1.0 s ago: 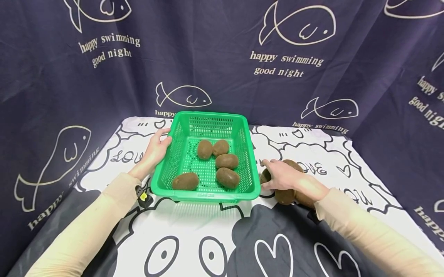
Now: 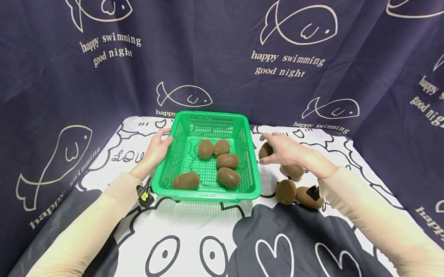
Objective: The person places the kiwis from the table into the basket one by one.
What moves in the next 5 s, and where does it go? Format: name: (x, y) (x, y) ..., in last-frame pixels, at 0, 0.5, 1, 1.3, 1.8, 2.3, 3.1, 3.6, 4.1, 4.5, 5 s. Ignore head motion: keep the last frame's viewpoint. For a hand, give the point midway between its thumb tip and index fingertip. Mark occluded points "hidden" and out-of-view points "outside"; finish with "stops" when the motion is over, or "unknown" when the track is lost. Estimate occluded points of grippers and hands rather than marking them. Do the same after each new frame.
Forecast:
brown kiwi: (267, 152) (257, 146) (244, 146) (237, 147) (222, 150) (217, 154) (191, 161) stops
right hand: (265, 151) (256, 146) (242, 147) (234, 149) (222, 153) (215, 154) (229, 143) (275, 144) (293, 165) (292, 170) (291, 165)

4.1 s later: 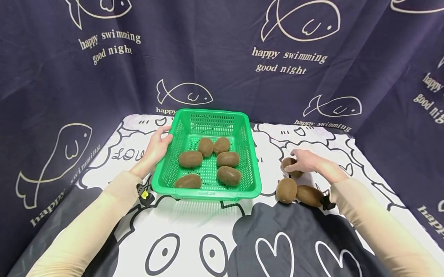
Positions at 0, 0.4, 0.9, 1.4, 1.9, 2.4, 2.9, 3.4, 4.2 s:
brown kiwi: (291, 167) (291, 167) (289, 162) (284, 155) (277, 145) (266, 139) (252, 136) (238, 138) (220, 145)
right hand: (293, 163) (293, 168) (291, 163) (286, 155) (279, 146) (267, 139) (253, 137) (239, 139) (221, 148)

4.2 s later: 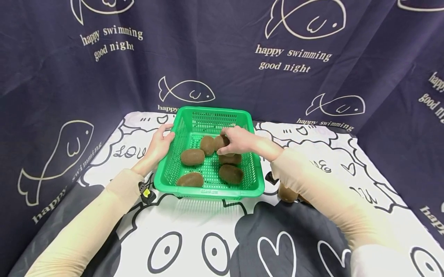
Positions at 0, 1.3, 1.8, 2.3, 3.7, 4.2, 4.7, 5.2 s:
brown kiwi: (223, 144) (212, 162) stops
brown kiwi: (288, 192) (288, 192) (288, 189) (287, 189) (282, 165) (276, 153) (264, 145) (252, 143)
right hand: (224, 147) (279, 152) (285, 185) (286, 187) (282, 167) (276, 155) (262, 148) (251, 145)

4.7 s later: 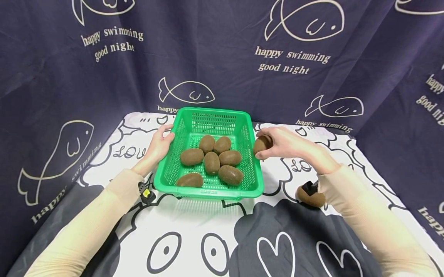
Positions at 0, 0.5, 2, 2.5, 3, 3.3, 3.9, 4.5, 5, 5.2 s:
brown kiwi: (263, 145) (252, 143) (226, 159) stops
brown kiwi: (311, 197) (311, 197) (311, 197) (311, 197) (311, 197) (311, 194) (309, 193) (301, 184) (293, 175) (291, 171)
right hand: (261, 148) (250, 145) (226, 154) (259, 145) (300, 175) (307, 191) (307, 195) (300, 188) (294, 178) (292, 173)

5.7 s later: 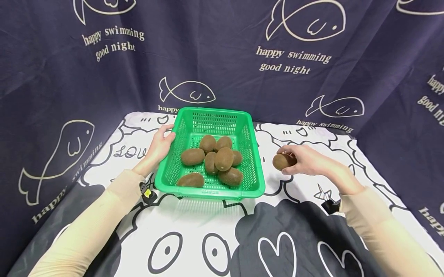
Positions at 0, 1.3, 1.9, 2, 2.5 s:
brown kiwi: (285, 162) (252, 139) (237, 136) (237, 137) (235, 143)
right hand: (285, 165) (252, 141) (235, 137) (235, 137) unknown

